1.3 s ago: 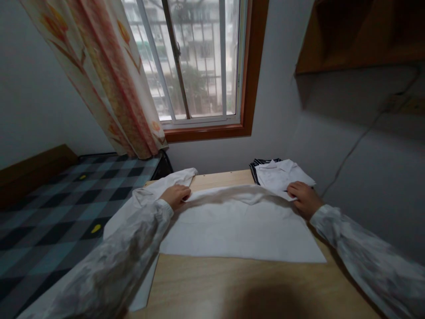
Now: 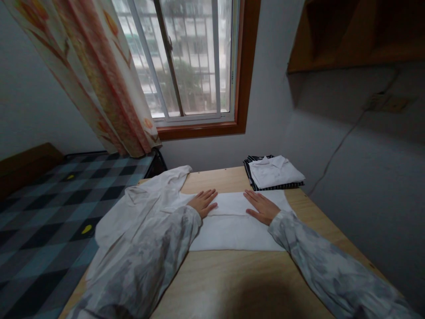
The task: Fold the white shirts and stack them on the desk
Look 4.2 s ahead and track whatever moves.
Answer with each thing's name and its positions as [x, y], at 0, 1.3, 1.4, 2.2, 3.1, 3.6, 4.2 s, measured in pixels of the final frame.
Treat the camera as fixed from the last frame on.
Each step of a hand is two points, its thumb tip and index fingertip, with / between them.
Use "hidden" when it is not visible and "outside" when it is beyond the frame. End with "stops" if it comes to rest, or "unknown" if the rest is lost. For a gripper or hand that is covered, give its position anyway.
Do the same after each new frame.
left hand: [215, 205]/[218, 195] [224, 212]/[221, 211] [227, 211]/[224, 210] [209, 219]/[215, 205] [214, 206]/[210, 192] [184, 197]/[182, 196] [177, 193]/[179, 190]
right hand: [247, 210]/[243, 194] [251, 216]/[252, 212] [251, 219]/[253, 215] [270, 217]/[264, 201] [230, 208]/[230, 192] [264, 208]/[263, 193] [289, 200]/[291, 189]

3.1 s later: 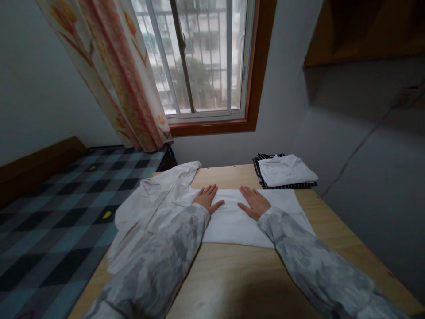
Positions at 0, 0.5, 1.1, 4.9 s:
white collared shirt: [229, 215] [231, 215] [230, 215] [223, 206]
left hand: [222, 202]/[218, 188] [193, 191]/[192, 190] [187, 187]/[189, 184] [170, 202]/[161, 203]
right hand: [238, 204]/[238, 189] [272, 206]/[272, 192] [299, 200]/[302, 189] [273, 215]/[269, 201]

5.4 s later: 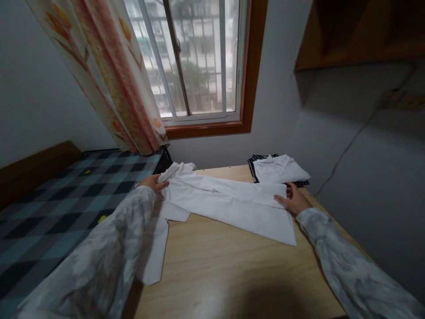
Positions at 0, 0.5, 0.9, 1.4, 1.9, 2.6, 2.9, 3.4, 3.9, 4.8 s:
white collared shirt: [227, 199] [226, 197] [226, 197] [225, 196] [225, 196] [225, 196] [225, 196] [215, 194] [212, 193] [205, 195]
left hand: [169, 183]/[166, 181] [198, 185]/[197, 178] [243, 209]/[243, 195] [245, 209]/[244, 196] [245, 210]/[245, 197] [245, 210]/[245, 197] [245, 210]/[245, 197] [251, 217]/[251, 212] [228, 204]/[228, 214] [192, 197]/[192, 205]
right hand: [276, 196]/[283, 184] [277, 198]/[277, 195] [278, 198]/[278, 195] [274, 194]/[274, 194] [275, 204]/[275, 200] [269, 209]/[269, 203] [270, 201]/[268, 198] [259, 189]/[257, 182] [248, 192]/[249, 183] [232, 181]/[232, 184]

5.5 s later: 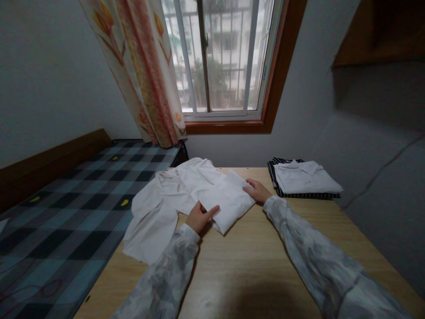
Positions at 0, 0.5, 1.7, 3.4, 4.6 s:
white collared shirt: [219, 193] [243, 199] [245, 198] [255, 202] [258, 206]
left hand: [217, 207]/[211, 201] [233, 214]/[234, 206] [228, 213]/[222, 213] [231, 209]/[234, 214] [247, 206]/[247, 189]
right hand: [243, 188]/[242, 187] [268, 199]/[266, 198] [274, 209]/[275, 210] unknown

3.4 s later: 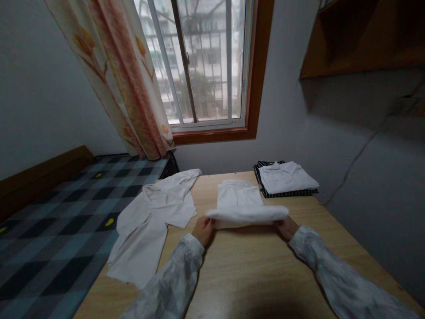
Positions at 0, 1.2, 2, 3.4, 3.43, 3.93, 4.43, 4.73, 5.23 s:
white collared shirt: [242, 206] [246, 210] [246, 211] [240, 209] [241, 209] [239, 208] [235, 209] stops
left hand: [219, 216]/[224, 220] [235, 211]/[234, 194] [241, 224]/[234, 202] [227, 219]/[227, 217] [226, 218]/[226, 217] unknown

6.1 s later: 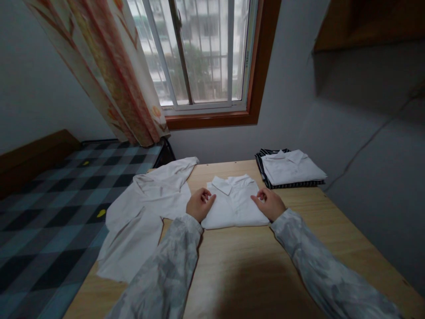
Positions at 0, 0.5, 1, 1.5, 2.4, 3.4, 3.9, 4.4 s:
left hand: [214, 195]/[210, 196] [211, 194]/[211, 192] [233, 214]/[236, 197] [221, 214]/[221, 198] [228, 193]/[223, 181] [234, 189]/[236, 188] [240, 183]/[237, 184] [229, 187]/[226, 178]
right hand: [253, 195]/[259, 197] [255, 197]/[256, 194] [243, 218]/[240, 197] [256, 214]/[250, 198] [243, 181]/[242, 173] [250, 179]/[246, 172] [248, 177]/[249, 178] [249, 177]/[248, 170]

